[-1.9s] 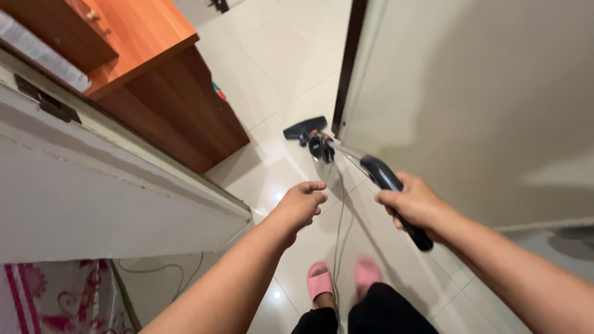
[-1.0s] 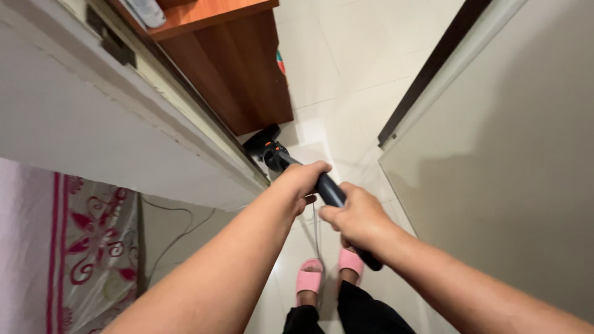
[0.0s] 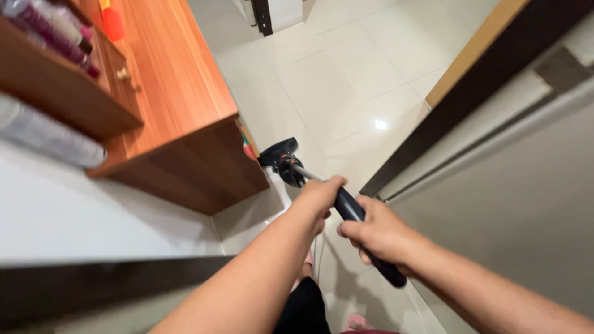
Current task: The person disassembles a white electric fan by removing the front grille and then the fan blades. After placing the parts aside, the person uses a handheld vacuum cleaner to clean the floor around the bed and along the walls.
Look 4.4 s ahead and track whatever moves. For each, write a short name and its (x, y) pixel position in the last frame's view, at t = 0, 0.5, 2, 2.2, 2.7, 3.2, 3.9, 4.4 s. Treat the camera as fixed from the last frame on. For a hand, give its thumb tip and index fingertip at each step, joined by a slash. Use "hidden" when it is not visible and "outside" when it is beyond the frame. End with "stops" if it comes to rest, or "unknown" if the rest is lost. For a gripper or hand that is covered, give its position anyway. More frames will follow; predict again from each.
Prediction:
black stick vacuum cleaner: (291, 171) (263, 165) (259, 117) (230, 89) (240, 79) (240, 84) (310, 132) (346, 148)
left hand: (344, 178)/(338, 194) (327, 175)/(322, 187) (266, 110)/(264, 120) (259, 105)/(259, 114) (264, 94)/(264, 108) (275, 99)/(271, 115) (352, 165)/(346, 174) (342, 181)/(336, 186)
right hand: (340, 228)/(347, 222) (307, 217)/(323, 220) (249, 122)/(253, 124) (239, 118)/(245, 118) (245, 106)/(249, 109) (253, 108)/(259, 113) (319, 180)/(325, 187) (309, 172)/(298, 181)

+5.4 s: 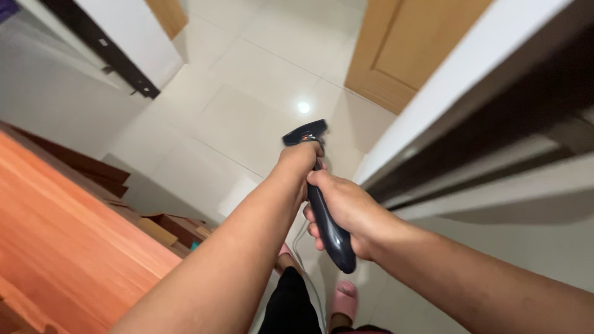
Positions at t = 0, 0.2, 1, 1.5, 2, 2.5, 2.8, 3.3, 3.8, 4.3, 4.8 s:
black stick vacuum cleaner: (316, 195) (267, 154) (250, 174) (257, 185) (298, 172) (256, 196) (236, 206) (268, 160) (260, 158) (251, 134) (239, 140)
left hand: (319, 151)/(322, 158) (294, 154)/(297, 164) (353, 169)/(353, 170) (282, 201)/(278, 193) (295, 217)/(293, 208) (265, 199)/(271, 206) (257, 189)/(261, 194) (307, 137)/(306, 133) (309, 134)/(312, 133) (263, 138)/(280, 142) (251, 129)/(281, 132)
right hand: (312, 175)/(307, 198) (295, 181)/(293, 204) (296, 169)/(307, 173) (318, 166)/(324, 161) (351, 160)/(359, 155) (317, 170)/(325, 162) (313, 166)/(329, 163) (258, 151)/(279, 143) (254, 147)/(275, 148) (250, 129)/(283, 139) (245, 121)/(275, 131)

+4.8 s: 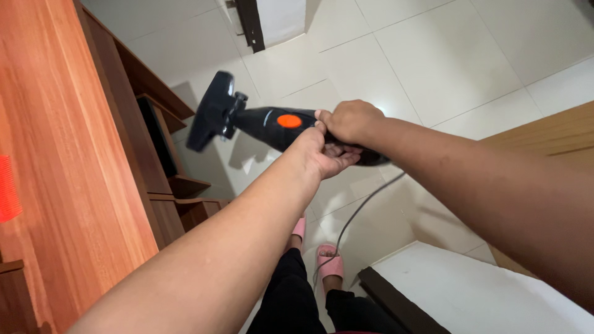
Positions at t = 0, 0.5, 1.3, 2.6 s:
black stick vacuum cleaner: (303, 128) (274, 160) (343, 188) (346, 213)
left hand: (318, 123)/(345, 138) (283, 148)/(291, 149) (290, 194)/(290, 183) (287, 191)/(297, 189)
right hand: (320, 113)/(342, 136) (377, 167)/(400, 163) (405, 211)/(413, 211) (367, 213)/(379, 202)

